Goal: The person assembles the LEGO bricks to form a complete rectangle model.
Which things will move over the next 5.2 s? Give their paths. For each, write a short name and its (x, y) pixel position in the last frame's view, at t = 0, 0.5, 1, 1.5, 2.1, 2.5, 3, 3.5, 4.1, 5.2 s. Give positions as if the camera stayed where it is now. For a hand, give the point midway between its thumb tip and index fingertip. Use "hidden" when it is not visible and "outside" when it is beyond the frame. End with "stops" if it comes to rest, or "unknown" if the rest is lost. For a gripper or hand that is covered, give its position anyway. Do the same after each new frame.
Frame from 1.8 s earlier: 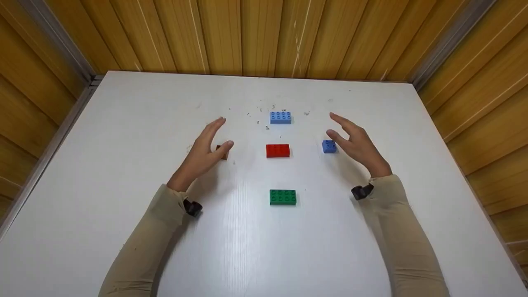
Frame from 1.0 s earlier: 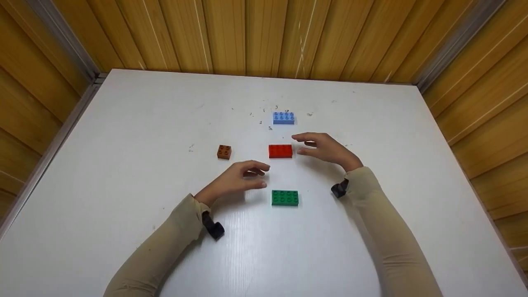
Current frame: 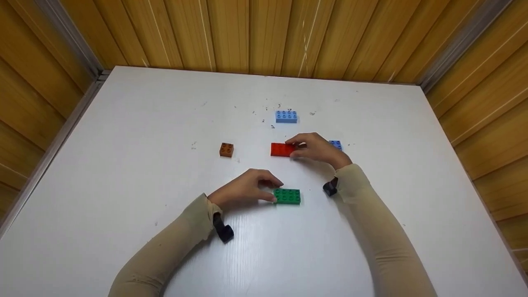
green 2x4 LEGO brick: (287, 196) (286, 194) (280, 186) (276, 180) (273, 173) (271, 170) (273, 166) stops
red 2x4 LEGO brick: (283, 149) (285, 151) (288, 153) (291, 155) (295, 157) (297, 160) stops
left hand: (283, 196) (281, 194) (276, 187) (272, 181) (270, 174) (268, 170) (270, 167) stops
right hand: (292, 153) (295, 154) (297, 157) (301, 159) (305, 161) (307, 164) (308, 166) stops

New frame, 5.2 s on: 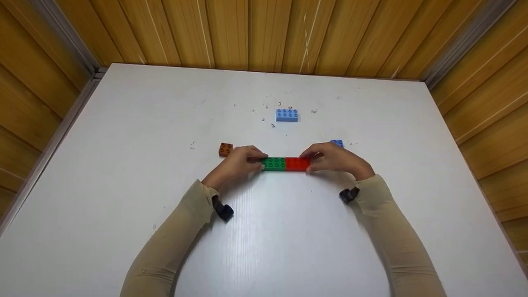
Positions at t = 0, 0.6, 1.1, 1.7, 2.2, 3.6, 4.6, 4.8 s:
light blue 2x4 LEGO brick: (287, 116) (287, 116) (287, 116) (287, 116) (287, 116) (287, 119) (290, 126) (289, 126)
right hand: (308, 169) (308, 169) (309, 157) (306, 132) (302, 125) (295, 123) (297, 129) (297, 129)

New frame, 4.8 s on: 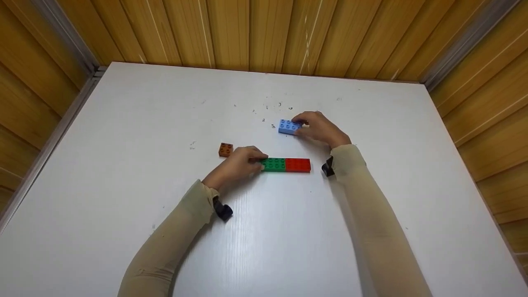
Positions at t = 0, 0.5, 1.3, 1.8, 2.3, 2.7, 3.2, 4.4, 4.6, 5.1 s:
light blue 2x4 LEGO brick: (290, 127) (291, 129) (293, 140) (291, 148) (289, 155) (288, 157) (288, 159) stops
right hand: (297, 130) (300, 132) (302, 145) (299, 152) (298, 159) (297, 162) (295, 164) stops

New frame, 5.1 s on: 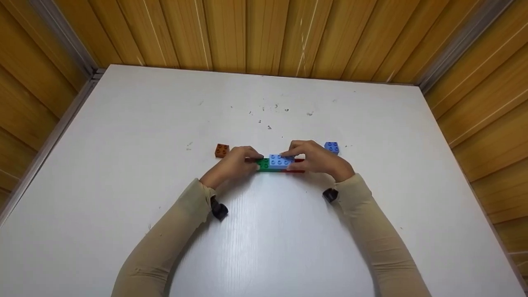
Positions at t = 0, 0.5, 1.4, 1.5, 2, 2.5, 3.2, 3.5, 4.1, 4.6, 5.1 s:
brown 2x2 LEGO brick: (222, 151) (222, 151) (222, 151) (222, 151) (222, 151) (222, 151) (222, 151) (223, 151) (225, 150) (230, 150) (237, 152)
left hand: (265, 164) (265, 164) (264, 164) (264, 164) (257, 153) (241, 152) (230, 161) (229, 162) (233, 160) (239, 157) (246, 158)

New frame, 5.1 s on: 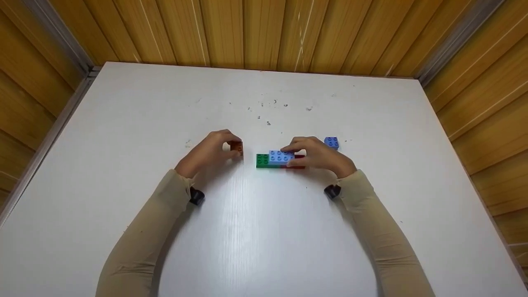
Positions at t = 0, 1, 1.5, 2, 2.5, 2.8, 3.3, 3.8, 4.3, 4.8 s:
brown 2x2 LEGO brick: (236, 148) (249, 150) (254, 151) (258, 153) (260, 155) stops
left hand: (245, 154) (258, 156) (263, 158) (266, 158) (270, 160) stops

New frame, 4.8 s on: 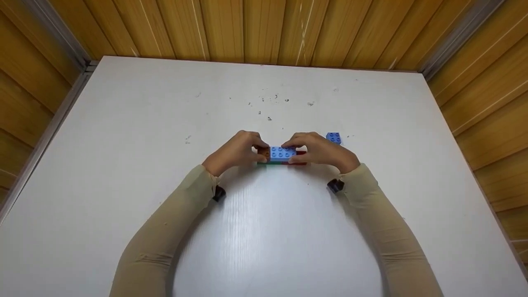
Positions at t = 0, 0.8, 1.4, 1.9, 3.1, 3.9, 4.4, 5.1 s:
right hand: (289, 158) (297, 154) (311, 145) (324, 141) (338, 140) (340, 141) (339, 142) (333, 141)

